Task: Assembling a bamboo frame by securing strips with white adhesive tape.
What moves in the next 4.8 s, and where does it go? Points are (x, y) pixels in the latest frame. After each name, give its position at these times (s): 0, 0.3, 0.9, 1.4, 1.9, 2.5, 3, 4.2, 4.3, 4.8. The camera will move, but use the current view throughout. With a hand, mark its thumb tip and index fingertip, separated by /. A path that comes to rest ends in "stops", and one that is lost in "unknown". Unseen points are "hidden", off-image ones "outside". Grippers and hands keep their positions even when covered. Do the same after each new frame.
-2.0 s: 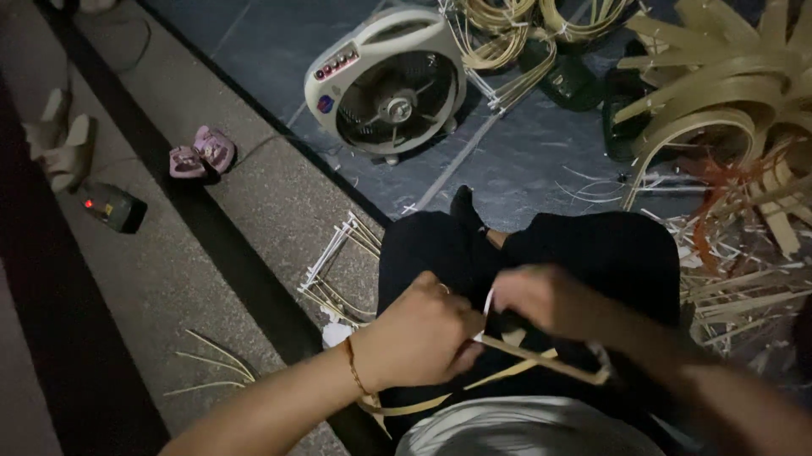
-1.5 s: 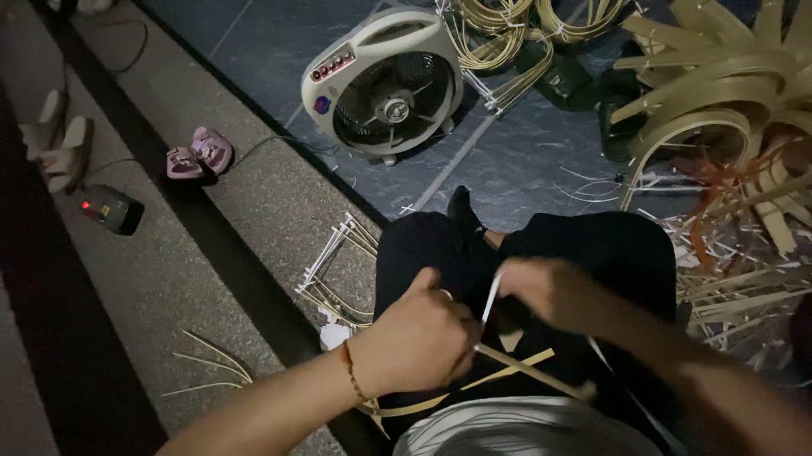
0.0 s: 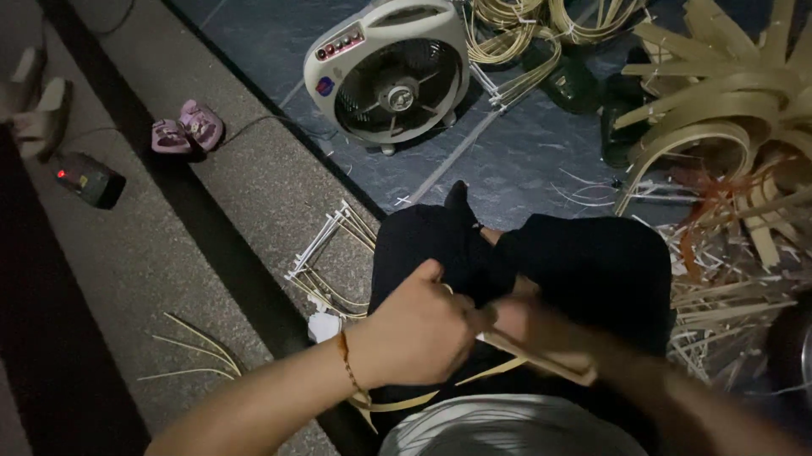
U-shaped bamboo frame with crossbar: (482, 338) (474, 316) (486, 343) (478, 344) (476, 331) (480, 344) (485, 345) (470, 344) (464, 327) (459, 323)
white tape strip: hidden (475, 344) (488, 302) (488, 302) (496, 288) (485, 340) (494, 323) (486, 311) (492, 323) (476, 347)
left hand: (460, 338)/(459, 328) (457, 322)/(451, 318) (463, 342)/(458, 332) (463, 339)/(458, 328) (464, 339)/(455, 328) (466, 350)/(470, 339) (468, 355)/(478, 340) (468, 346)/(460, 339) (462, 338)/(455, 332) (460, 337)/(453, 330)
right hand: (495, 335)/(489, 343) (503, 366)/(489, 364) (502, 328)/(497, 335) (506, 310)/(502, 319) (520, 289)/(517, 289) (490, 337)/(503, 354) (497, 317)/(509, 333) (506, 322)/(502, 325) (511, 336)/(508, 338) (498, 352)/(498, 365)

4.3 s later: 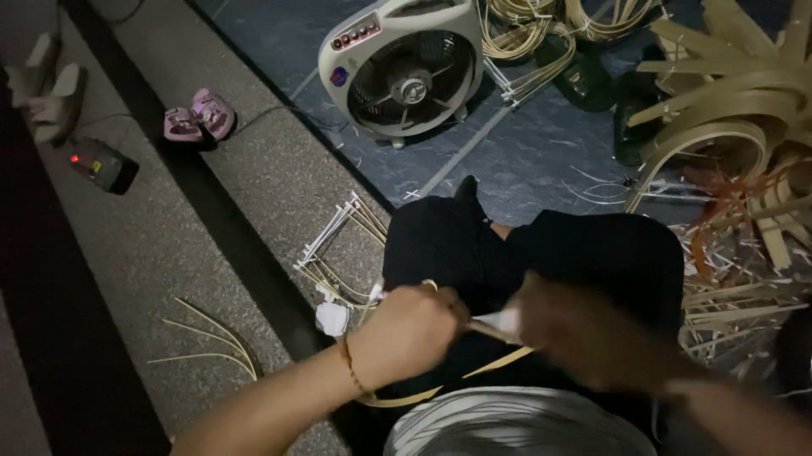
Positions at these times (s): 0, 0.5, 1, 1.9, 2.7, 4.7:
U-shaped bamboo frame with crossbar: (467, 324) (462, 321) (479, 374) (454, 334) (444, 334) (424, 339)
white tape strip: (495, 322) (476, 345) (485, 378) (481, 350) stops
left hand: (465, 336)/(458, 329) (463, 335)/(456, 328) (484, 389)/(473, 373) (468, 339)/(463, 332) (467, 338)/(456, 331) (474, 354)/(467, 344)
right hand: (514, 335)/(510, 337) (498, 351)/(498, 363) (504, 362)/(504, 371) (498, 377)/(483, 383) (507, 375)/(502, 392) (506, 342)/(498, 358)

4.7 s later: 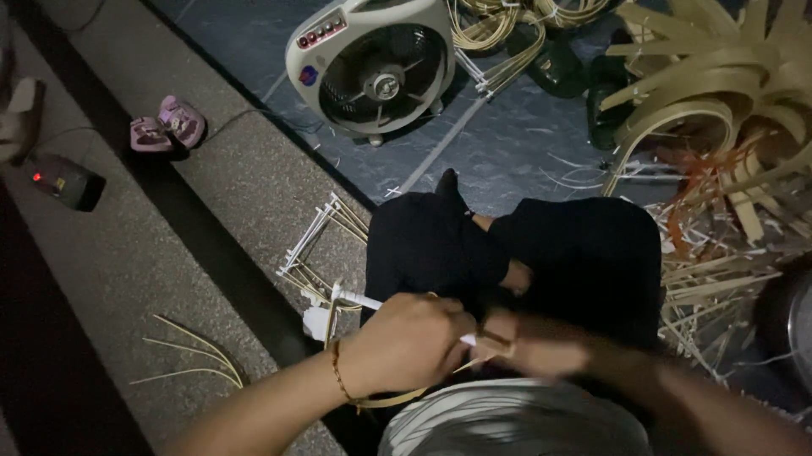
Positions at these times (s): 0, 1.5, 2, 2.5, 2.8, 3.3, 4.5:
U-shaped bamboo frame with crossbar: (412, 336) (397, 335) (405, 335) (392, 333) (391, 330) (393, 315) (398, 334)
white tape strip: (469, 339) (470, 333) (520, 361) (479, 337) (494, 323) (480, 268) (417, 295)
left hand: (463, 347)/(456, 337) (462, 339)/(453, 329) (487, 371)/(478, 354) (468, 333)/(459, 329) (470, 325)/(457, 320) (459, 296)/(463, 289) (432, 290)/(440, 276)
right hand: (495, 331)/(489, 348) (496, 344)/(489, 348) (504, 335)/(489, 330) (491, 350)/(491, 362) (506, 326)/(501, 334) (485, 278)/(484, 267) (464, 303)/(450, 265)

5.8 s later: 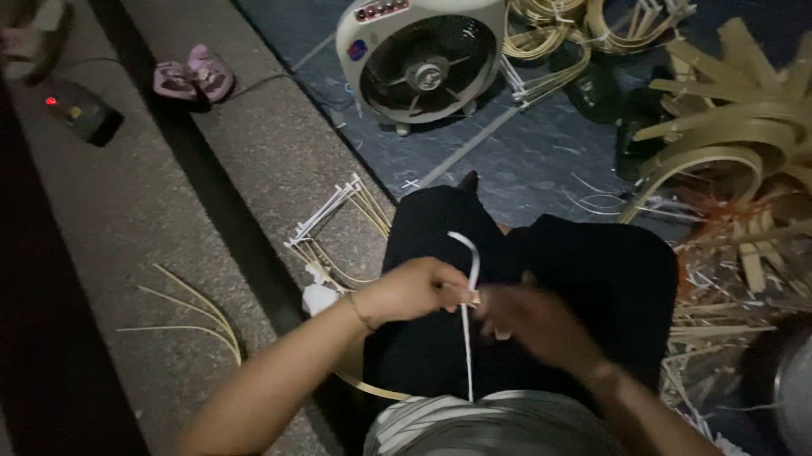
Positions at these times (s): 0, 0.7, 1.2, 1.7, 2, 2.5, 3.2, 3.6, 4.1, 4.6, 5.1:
U-shaped bamboo frame with crossbar: (406, 348) (416, 347) (417, 349) (414, 347) (414, 346) (415, 356) (422, 350) (420, 349) (423, 350) (417, 351) (416, 352)
white tape strip: (472, 256) (496, 277) (502, 287) (495, 315) (510, 295) (511, 321) (516, 323) (514, 323) (520, 329) (511, 328) (503, 327)
left hand: (471, 301)/(463, 309) (496, 325)/(486, 316) (493, 314)/(492, 310) (495, 316)/(501, 306) (503, 320)/(495, 309) (509, 344)/(504, 335) (509, 325)/(516, 317) (516, 333)/(515, 321) (522, 339)/(520, 328) (506, 324)/(517, 311) (500, 327)/(521, 313)
right hand: (477, 322)/(467, 323) (493, 266)/(490, 289) (496, 275)/(499, 284) (506, 360)/(496, 325) (516, 359)/(507, 327) (524, 303)/(506, 312) (540, 341)/(529, 327) (539, 338)/(524, 324) (522, 325)/(513, 324) (523, 339)/(517, 332) (501, 332)/(502, 334)

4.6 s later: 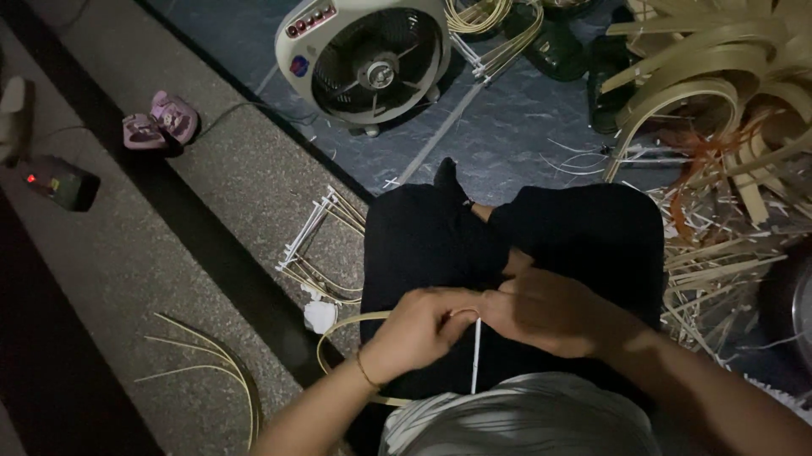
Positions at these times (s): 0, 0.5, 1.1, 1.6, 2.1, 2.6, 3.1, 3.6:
U-shaped bamboo frame with crossbar: (400, 356) (399, 357) (423, 316) (471, 263) (472, 268) (310, 207) (327, 249) (327, 249)
long curved bamboo strip: (246, 377) (246, 377) (246, 377) (246, 377) (246, 377) (246, 377) (246, 377) (207, 398)
pair of curved bamboo strips: (240, 383) (240, 383) (240, 383) (240, 383) (240, 383) (240, 383) (240, 383) (208, 407)
left hand: (474, 314)/(483, 298) (468, 318)/(485, 300) (413, 252)/(425, 234) (326, 211)/(367, 188) (386, 230)/(403, 219) (294, 253)/(275, 238) (251, 337)/(239, 340) (199, 380)/(204, 381)
right hand: (501, 321)/(495, 315) (480, 318)/(483, 319) (500, 300)/(496, 306) (553, 251)/(522, 266) (523, 230)/(514, 264) (550, 203)/(529, 191) (548, 191)/(551, 188) (565, 185)/(563, 185)

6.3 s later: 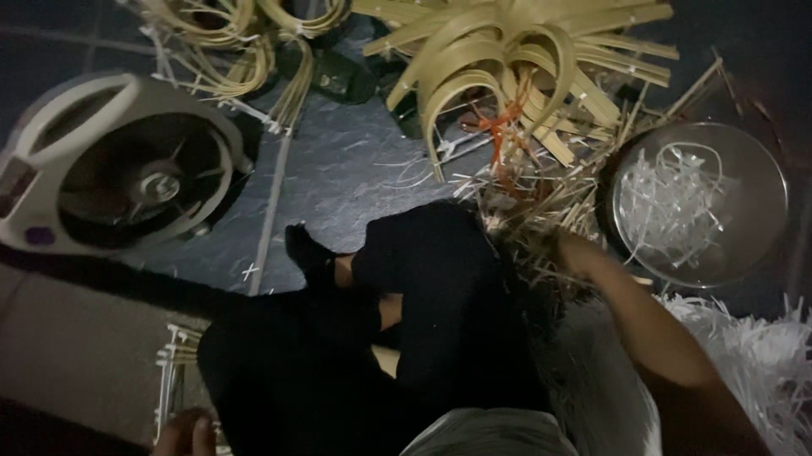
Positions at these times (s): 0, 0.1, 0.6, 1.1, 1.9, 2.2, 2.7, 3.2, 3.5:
short bamboo crosspiece with bent ends: hidden (539, 250) (303, 354) (301, 379) (278, 339) (278, 324) (264, 348) (326, 412) (300, 451)
left hand: (201, 411)/(202, 407) (211, 407)/(211, 402) (245, 437)/(208, 406) (248, 436)/(237, 412) outside/(267, 447) (305, 435)/(285, 437) (292, 430)/(266, 440) outside outside
right hand: (553, 253)/(538, 228) (554, 256)/(535, 230) (336, 362)/(312, 349) (325, 379)/(303, 379) (242, 258)/(237, 291) (261, 256)/(246, 286) (263, 283)/(257, 308) (307, 362)/(313, 370) (279, 432)/(291, 440)

